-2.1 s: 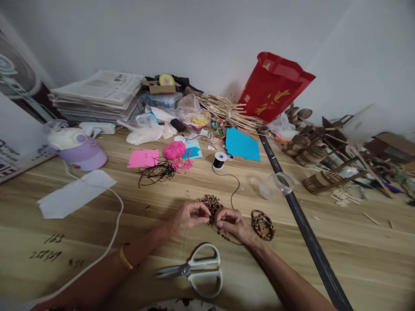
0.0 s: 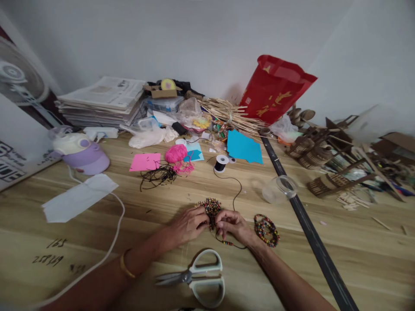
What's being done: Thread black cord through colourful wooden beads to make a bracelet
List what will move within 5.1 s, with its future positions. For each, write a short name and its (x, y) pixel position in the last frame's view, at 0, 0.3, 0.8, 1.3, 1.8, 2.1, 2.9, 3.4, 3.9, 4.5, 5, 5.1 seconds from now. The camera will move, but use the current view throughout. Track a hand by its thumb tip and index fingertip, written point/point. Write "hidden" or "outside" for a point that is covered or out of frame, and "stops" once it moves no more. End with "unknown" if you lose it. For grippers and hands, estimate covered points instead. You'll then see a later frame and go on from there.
small wooden bead: hidden (207, 221) (208, 213) (209, 220) (209, 221) (209, 222) (210, 222) (210, 223) (211, 224) (210, 225) (211, 228) (212, 229)
left hand: (207, 223)/(207, 227) (205, 221)/(207, 225) (207, 217)/(208, 215) (209, 223)/(208, 220) (210, 225)/(207, 221) (210, 226)/(207, 221) (211, 227)/(208, 222) (211, 227)/(208, 223) (212, 229)/(209, 225) (212, 230)/(207, 224) stops
right hand: (218, 225)/(217, 226) (216, 225)/(216, 225) (214, 223)/(215, 226) (214, 223)/(215, 226) (214, 223)/(215, 226) (214, 223)/(215, 226) (213, 224)/(215, 227) (213, 225)/(215, 227) (213, 225)/(214, 228) (212, 228)/(214, 228) (211, 233)/(213, 228) (211, 232)/(212, 229)

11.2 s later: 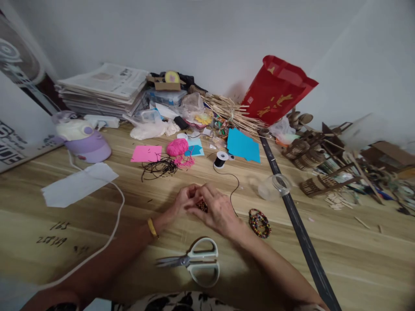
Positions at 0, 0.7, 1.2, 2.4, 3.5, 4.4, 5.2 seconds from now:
black cord with threaded beads: (231, 199) (231, 199) (234, 223) (222, 225) (227, 218) (221, 222) (225, 225)
left hand: (205, 196)/(203, 195) (209, 203)/(206, 198) (208, 203)/(207, 202) (210, 203)/(205, 213) (209, 208)/(207, 212) (210, 209)/(209, 211) (209, 212)/(207, 213)
right hand: (189, 211)/(194, 200) (208, 209)/(209, 212) (243, 218)/(244, 218) (212, 211)/(214, 214) (212, 212)/(210, 212) (212, 213)/(212, 212) (226, 232)/(231, 229)

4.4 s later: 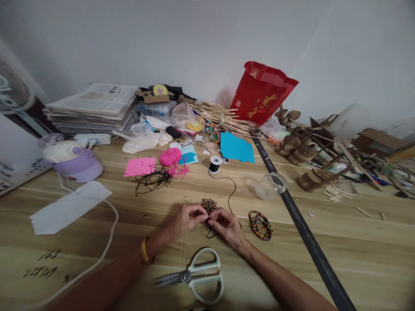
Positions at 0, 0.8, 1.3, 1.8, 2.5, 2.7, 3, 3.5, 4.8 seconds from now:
black cord with threaded beads: (220, 230) (225, 232) (231, 213) (231, 212) (230, 205) stops
right hand: (209, 222)/(210, 221) (226, 239)/(231, 236) (206, 223)/(209, 222) (210, 218)/(210, 222) (215, 211)/(215, 214) (216, 210)/(215, 213) (216, 210)/(215, 214) (217, 216)/(214, 219) (215, 218)/(211, 221)

